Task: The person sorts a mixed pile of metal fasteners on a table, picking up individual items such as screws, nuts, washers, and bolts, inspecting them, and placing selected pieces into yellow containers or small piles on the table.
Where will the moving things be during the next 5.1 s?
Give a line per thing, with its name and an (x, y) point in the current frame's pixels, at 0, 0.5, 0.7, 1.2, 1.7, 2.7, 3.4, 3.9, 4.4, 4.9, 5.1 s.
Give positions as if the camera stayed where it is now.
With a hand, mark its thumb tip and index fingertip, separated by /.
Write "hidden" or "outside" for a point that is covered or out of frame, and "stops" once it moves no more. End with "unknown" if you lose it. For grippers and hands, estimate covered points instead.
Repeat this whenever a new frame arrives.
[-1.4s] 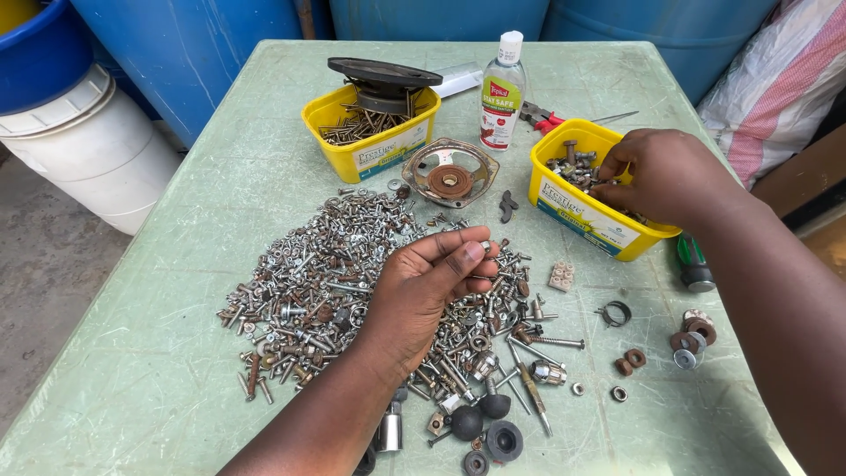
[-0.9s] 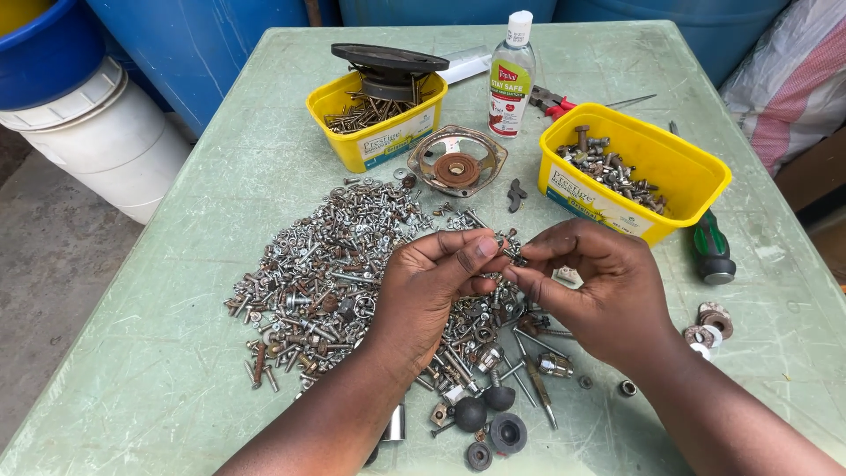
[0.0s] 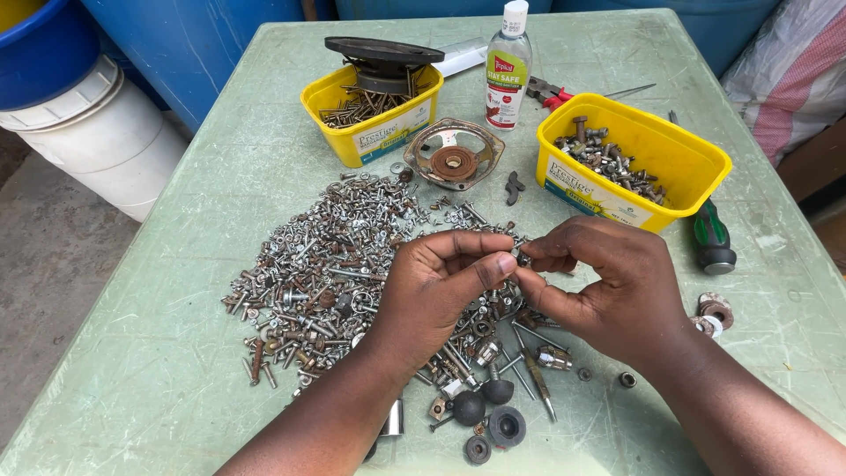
small silver hex nut: (513, 254) (492, 243) (488, 242) (491, 245) (511, 254) (507, 251) (508, 243) (508, 245) (497, 228) (486, 210) (484, 211)
shiny silver hex bolt: hidden hidden hidden (614, 150) (532, 268) hidden hidden hidden hidden hidden hidden
rusty hex bolt: hidden hidden hidden hidden hidden hidden hidden (644, 145) (593, 141) (507, 201) (502, 204)
left hand: (510, 263)/(511, 242) (488, 253)/(493, 233) (486, 252)/(488, 232) (488, 253)/(495, 235) (509, 257)/(520, 237) (506, 262)/(510, 241) (507, 253)/(512, 232) (506, 255)/(511, 234) (490, 232)/(499, 215) (478, 215)/(486, 198) (479, 219)/(485, 197)
right hand: (515, 275)/(530, 257) (643, 157)/(631, 147) (599, 168)/(566, 142) (615, 151)/(617, 142) (556, 280)/(541, 264) (653, 165)/(638, 154) (617, 178)/(606, 144) (639, 164)/(625, 144) (618, 166)/(611, 142) (522, 212)/(510, 191) (521, 217)/(509, 192)

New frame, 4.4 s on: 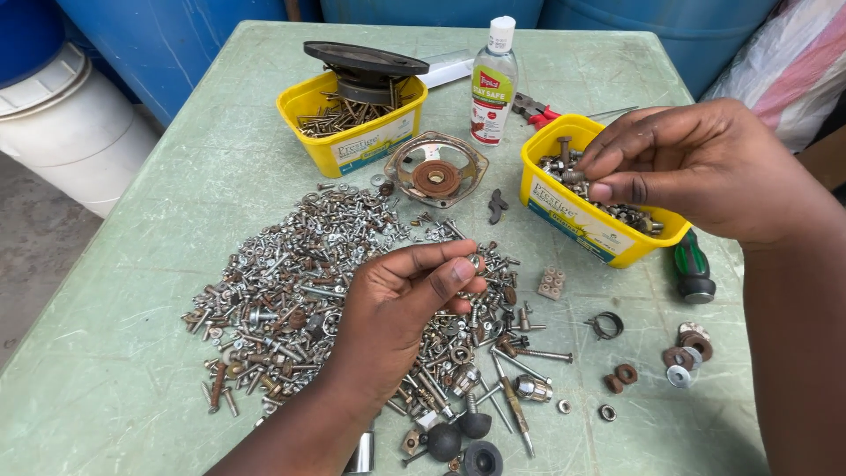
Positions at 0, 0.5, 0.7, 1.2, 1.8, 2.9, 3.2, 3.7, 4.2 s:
small silver hex nut: (475, 262) (463, 243) (462, 244) (459, 244) (454, 246) (449, 247) (448, 245) (444, 243) (440, 241)
rusty hex bolt: (575, 176) (483, 241) (479, 245) (470, 245) (472, 243) (470, 243) (471, 241) (468, 239) (460, 236)
left hand: (466, 268)/(477, 248) (455, 250)/(464, 229) (455, 253)/(463, 229) (459, 259)/(458, 234) (458, 258)/(451, 234) (457, 258)/(441, 217) (455, 258)/(437, 216) (454, 258)/(433, 215) (451, 257)/(427, 216)
right hand: (599, 202)/(593, 178) (499, 254)/(487, 232) (497, 260)/(486, 233) (484, 247)/(479, 223) (483, 225)/(503, 263) (483, 222)/(490, 278) (489, 262)/(486, 232) (481, 262)/(478, 228) (478, 267)/(474, 227)

